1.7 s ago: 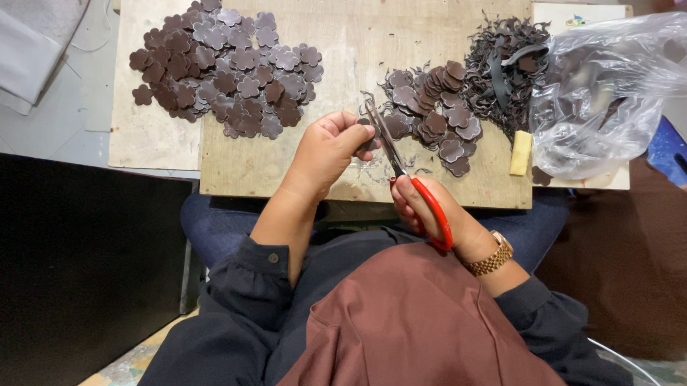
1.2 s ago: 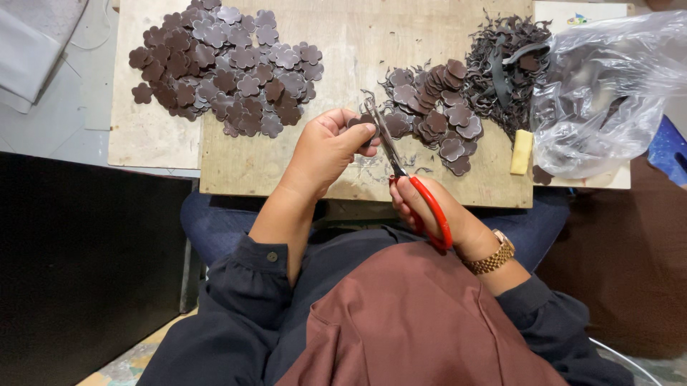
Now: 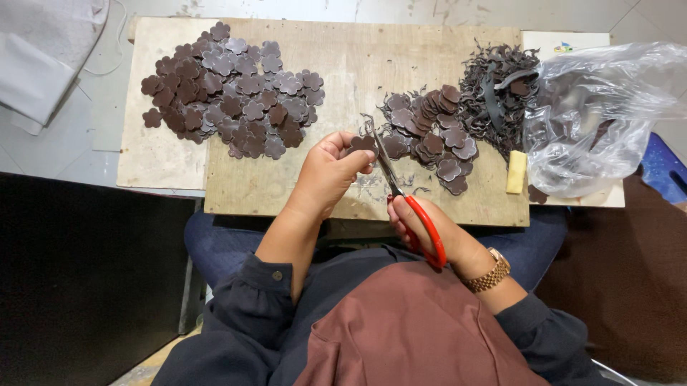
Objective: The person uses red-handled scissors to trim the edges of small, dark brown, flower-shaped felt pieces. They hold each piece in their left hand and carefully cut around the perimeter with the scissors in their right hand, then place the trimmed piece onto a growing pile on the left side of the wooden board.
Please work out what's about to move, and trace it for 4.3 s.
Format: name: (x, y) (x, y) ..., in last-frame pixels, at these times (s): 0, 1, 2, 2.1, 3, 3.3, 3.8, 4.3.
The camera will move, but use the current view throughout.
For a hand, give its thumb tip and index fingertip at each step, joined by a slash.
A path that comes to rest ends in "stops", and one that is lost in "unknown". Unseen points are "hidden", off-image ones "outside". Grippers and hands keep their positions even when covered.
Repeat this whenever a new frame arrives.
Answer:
red-handled scissors: (397, 193) (399, 193) (401, 194) (401, 194) (399, 197) (399, 197) (403, 193) (413, 181)
dark brown flower-shaped piece: (363, 149) (369, 149) (366, 145) (366, 145) (365, 151) (365, 150) (367, 150) (373, 161)
right hand: (398, 198)/(399, 224) (400, 199)/(396, 224) (400, 197)/(403, 225) (400, 197)/(404, 224) (400, 201)/(398, 223) (398, 200)/(399, 225) (406, 196)/(400, 220) (413, 181)/(402, 205)

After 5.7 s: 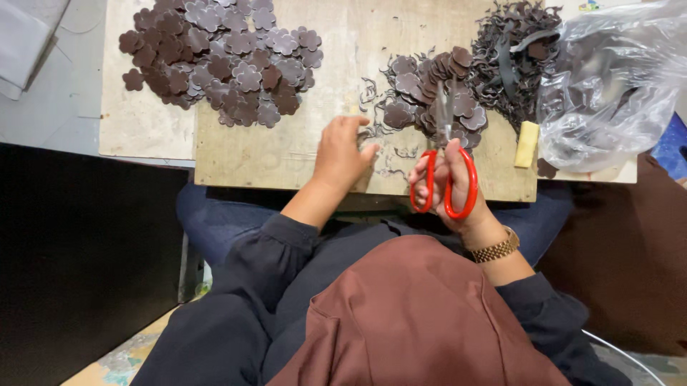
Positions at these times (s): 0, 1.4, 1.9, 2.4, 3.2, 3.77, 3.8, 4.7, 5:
red-handled scissors: (444, 150) (465, 109) (461, 113) (470, 116) (460, 122) (462, 122) (460, 124) (411, 175) (409, 171)
dark brown flower-shaped piece: hidden (401, 134) (396, 148) (393, 146) (399, 150) (392, 141) (392, 138) (380, 124) (380, 120)
left hand: (379, 142)/(369, 114) (406, 152)/(401, 109) (379, 145)/(385, 135) (373, 149)/(378, 136) (384, 156)/(385, 149) (388, 142)/(388, 135) (387, 139)/(388, 131) (378, 128)/(375, 121) (379, 123)/(375, 119)
right hand: (459, 140)/(421, 167) (420, 143)/(436, 136) (429, 126)/(423, 140) (416, 147)/(438, 142) (421, 140)/(427, 143) (415, 149)/(433, 143) (415, 150)/(434, 145) (405, 189)/(386, 188) (408, 182)/(383, 187)

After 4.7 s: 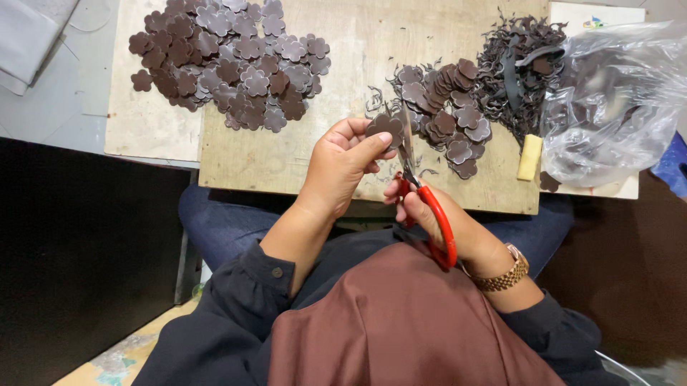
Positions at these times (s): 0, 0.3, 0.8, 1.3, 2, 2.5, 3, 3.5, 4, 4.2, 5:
dark brown flower-shaped piece: (384, 132) (385, 128) (389, 125) (386, 124) (386, 123) (377, 123) (377, 126) (374, 125) (372, 124) (371, 125) (374, 133)
left hand: (383, 136)/(380, 129) (384, 132)/(379, 128) (389, 130)/(383, 127) (385, 130)/(382, 127) (384, 129)/(380, 128) (380, 130)/(372, 123) (381, 131)/(372, 126) (376, 130)/(370, 124) (375, 129)/(370, 121) (373, 129)/(366, 120) (376, 138)/(365, 116)
right hand: (408, 197)/(388, 196) (410, 191)/(386, 195) (412, 180)/(388, 199) (412, 177)/(393, 201) (408, 178)/(392, 202) (404, 185)/(394, 204) (409, 184)/(398, 208) (410, 185)/(403, 209) (406, 184)/(403, 208) stops

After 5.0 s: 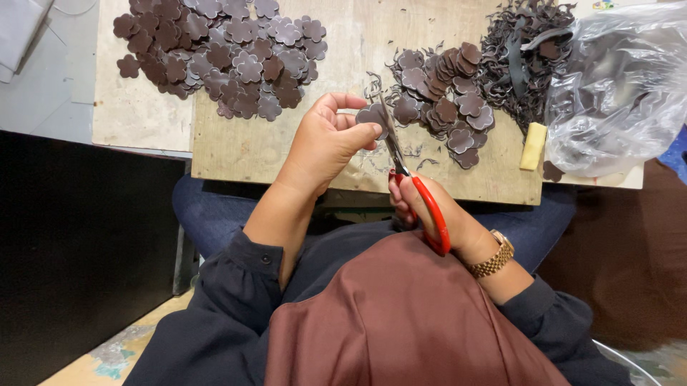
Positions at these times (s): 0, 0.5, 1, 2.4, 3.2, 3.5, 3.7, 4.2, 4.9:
dark brown flower-shaped piece: (372, 121) (372, 121) (373, 121) (388, 134) (390, 134) (394, 134) (396, 133) (389, 131) (381, 130)
left hand: (375, 127)/(364, 104) (371, 126)/(362, 105) (374, 125)/(364, 108) (389, 134)/(386, 133) (387, 133)/(388, 132) (392, 134)/(386, 138) (395, 131)/(389, 135) (385, 127)/(383, 133) (378, 123)/(375, 127)

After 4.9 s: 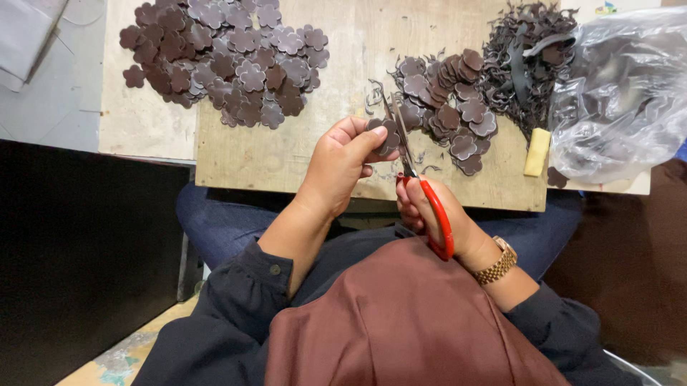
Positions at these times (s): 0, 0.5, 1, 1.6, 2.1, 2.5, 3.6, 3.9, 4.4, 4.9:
dark brown flower-shaped piece: (383, 136) (373, 133) (376, 129) (375, 129) (370, 128) (374, 131) (372, 126) (377, 126) (374, 125) (371, 125)

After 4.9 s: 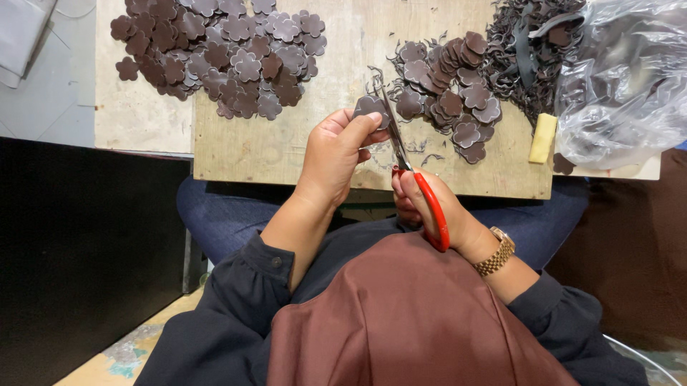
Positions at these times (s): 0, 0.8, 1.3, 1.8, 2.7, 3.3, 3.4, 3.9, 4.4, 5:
left hand: (373, 116)/(375, 121) (375, 119)/(370, 123) (379, 127)/(376, 126) (379, 128)/(376, 128) (372, 124)/(371, 121) (378, 123)/(375, 121) (378, 123)/(375, 122) (382, 125)/(377, 125) (384, 129)/(381, 123) (376, 128)/(374, 125)
right hand: (405, 173)/(405, 197) (402, 174)/(397, 196) (403, 175)/(389, 191) (405, 177)/(397, 197) (405, 178)/(401, 201) (408, 175)/(403, 199) (407, 176)/(403, 200) (412, 175)/(400, 201) (411, 178)/(391, 196) (400, 182)/(387, 197)

